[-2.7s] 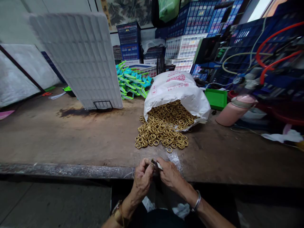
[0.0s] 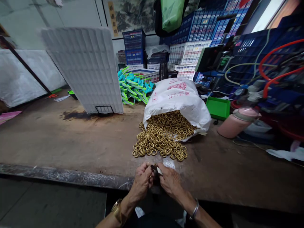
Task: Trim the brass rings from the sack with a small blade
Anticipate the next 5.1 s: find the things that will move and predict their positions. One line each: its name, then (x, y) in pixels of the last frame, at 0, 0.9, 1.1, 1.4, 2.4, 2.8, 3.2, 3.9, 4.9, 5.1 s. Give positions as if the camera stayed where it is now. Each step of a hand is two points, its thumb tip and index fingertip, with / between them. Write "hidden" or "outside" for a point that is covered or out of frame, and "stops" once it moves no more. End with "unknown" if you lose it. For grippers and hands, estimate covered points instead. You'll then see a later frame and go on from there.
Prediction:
small blade with a white handle: (157, 170) (155, 154) (156, 156) (160, 167) (155, 173) (157, 161) (155, 152) (154, 170) (155, 167) (162, 157)
brass ring: hidden hidden (154, 160) (152, 169) (149, 173) (152, 176) hidden hidden hidden hidden
left hand: (153, 165)/(152, 170) (147, 170)/(148, 173) (146, 167)/(147, 171) (148, 166)/(148, 169) (150, 170)/(149, 175) (150, 175)/(152, 179) (143, 170)/(145, 173) (145, 169)/(145, 174) (148, 172)/(149, 178) (146, 172)/(149, 179)
right hand: (163, 176)/(157, 172) (155, 154)/(156, 152) (157, 158)/(156, 157) (155, 165)/(155, 168) (160, 180)/(154, 176) (161, 165)/(159, 163) (156, 154)/(156, 152) (150, 170)/(150, 172) (160, 173)/(157, 170) (166, 161)/(163, 158)

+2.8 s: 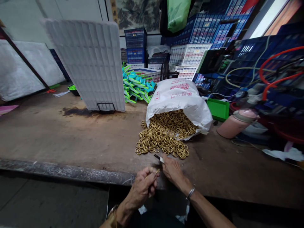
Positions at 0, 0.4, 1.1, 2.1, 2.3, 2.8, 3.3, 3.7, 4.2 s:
small blade with a white handle: (160, 158) (157, 150) (157, 166) (157, 165) (164, 154) (165, 154) (158, 163) (158, 164) (157, 167)
left hand: (156, 171)/(156, 175) (147, 166)/(149, 169) (149, 165)/(149, 170) (153, 169)/(153, 174) (151, 168)/(153, 175) (148, 165)/(149, 169) stops
right hand: (164, 162)/(162, 160) (158, 151)/(158, 149) (153, 166)/(153, 168) (163, 170)/(159, 167) (168, 158)/(166, 156) (167, 157)/(163, 155) (153, 164)/(153, 168) (153, 163)/(155, 169) (158, 170)/(154, 171)

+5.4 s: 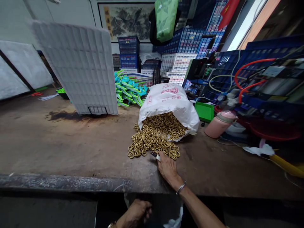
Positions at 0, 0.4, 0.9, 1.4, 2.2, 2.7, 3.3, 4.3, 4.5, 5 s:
small blade with a white handle: (157, 156) (161, 160) (170, 164) (164, 174) (161, 172) (155, 182) (162, 159) (157, 170) (156, 169) (153, 176)
brass ring: hidden hidden (160, 166) (156, 179) (155, 180) (153, 182) hidden hidden hidden hidden
right hand: (161, 159)/(159, 157) (162, 162)/(160, 162) (165, 164)/(164, 167) (158, 174)/(158, 180) (155, 175)/(154, 183) (159, 185)/(154, 185) (164, 162)/(163, 160) (151, 173)/(152, 178) (150, 173)/(152, 179) (155, 181)/(151, 181)

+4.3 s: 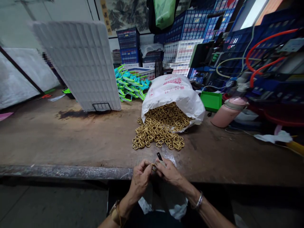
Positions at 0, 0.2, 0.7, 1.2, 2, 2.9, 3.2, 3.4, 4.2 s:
small blade with a white handle: (161, 159) (160, 159) (157, 165) (156, 157) (164, 152) (155, 167) (161, 157) (161, 158) (160, 161)
brass ring: hidden hidden hidden hidden (157, 154) (150, 164) stops
left hand: (153, 164)/(153, 169) (154, 165)/(153, 172) (152, 163)/(151, 168) (153, 169)/(152, 174) (145, 164)/(146, 168) (147, 161)/(147, 165) (146, 162)/(147, 160) (150, 162)/(151, 166) (150, 163)/(151, 168)
right hand: (155, 162)/(156, 167) (154, 162)/(155, 167) (159, 169)/(155, 169) (162, 163)/(158, 161) (159, 154)/(161, 157) (150, 167)/(148, 167) (153, 159)/(153, 164) (152, 160)/(153, 165) (156, 161)/(155, 166)

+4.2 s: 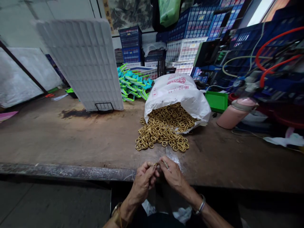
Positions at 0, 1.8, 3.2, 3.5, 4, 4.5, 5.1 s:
small blade with a white handle: (165, 163) hidden (155, 165) (151, 167) (156, 145) (154, 142) (156, 166)
brass ring: (156, 165) (147, 158) (150, 166) (147, 167) hidden hidden hidden
handful of brass rings: hidden (139, 170) hidden hidden (143, 184) (138, 179) hidden
left hand: (154, 165)/(155, 171) (147, 163)/(145, 161) (148, 164)/(149, 170) (149, 166)/(149, 172) (145, 167)/(148, 174) (140, 166)/(141, 171) (150, 163)/(149, 170)

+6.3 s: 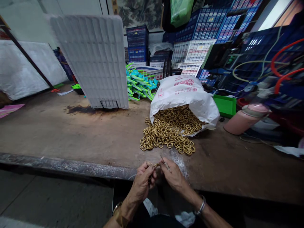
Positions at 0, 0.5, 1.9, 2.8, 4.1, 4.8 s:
small blade with a white handle: (165, 163) (159, 168) (157, 145) (162, 157) (157, 162) (153, 145)
left hand: (154, 164)/(153, 171) (154, 164)/(152, 171) (145, 161)/(146, 165) (157, 161)/(156, 169) (154, 166)/(153, 173) (143, 164)/(146, 164)
right hand: (161, 164)/(160, 170) (165, 176)/(158, 172) (159, 147)/(158, 147) (157, 159)/(158, 164) (162, 168)/(157, 167) (155, 147)/(154, 146)

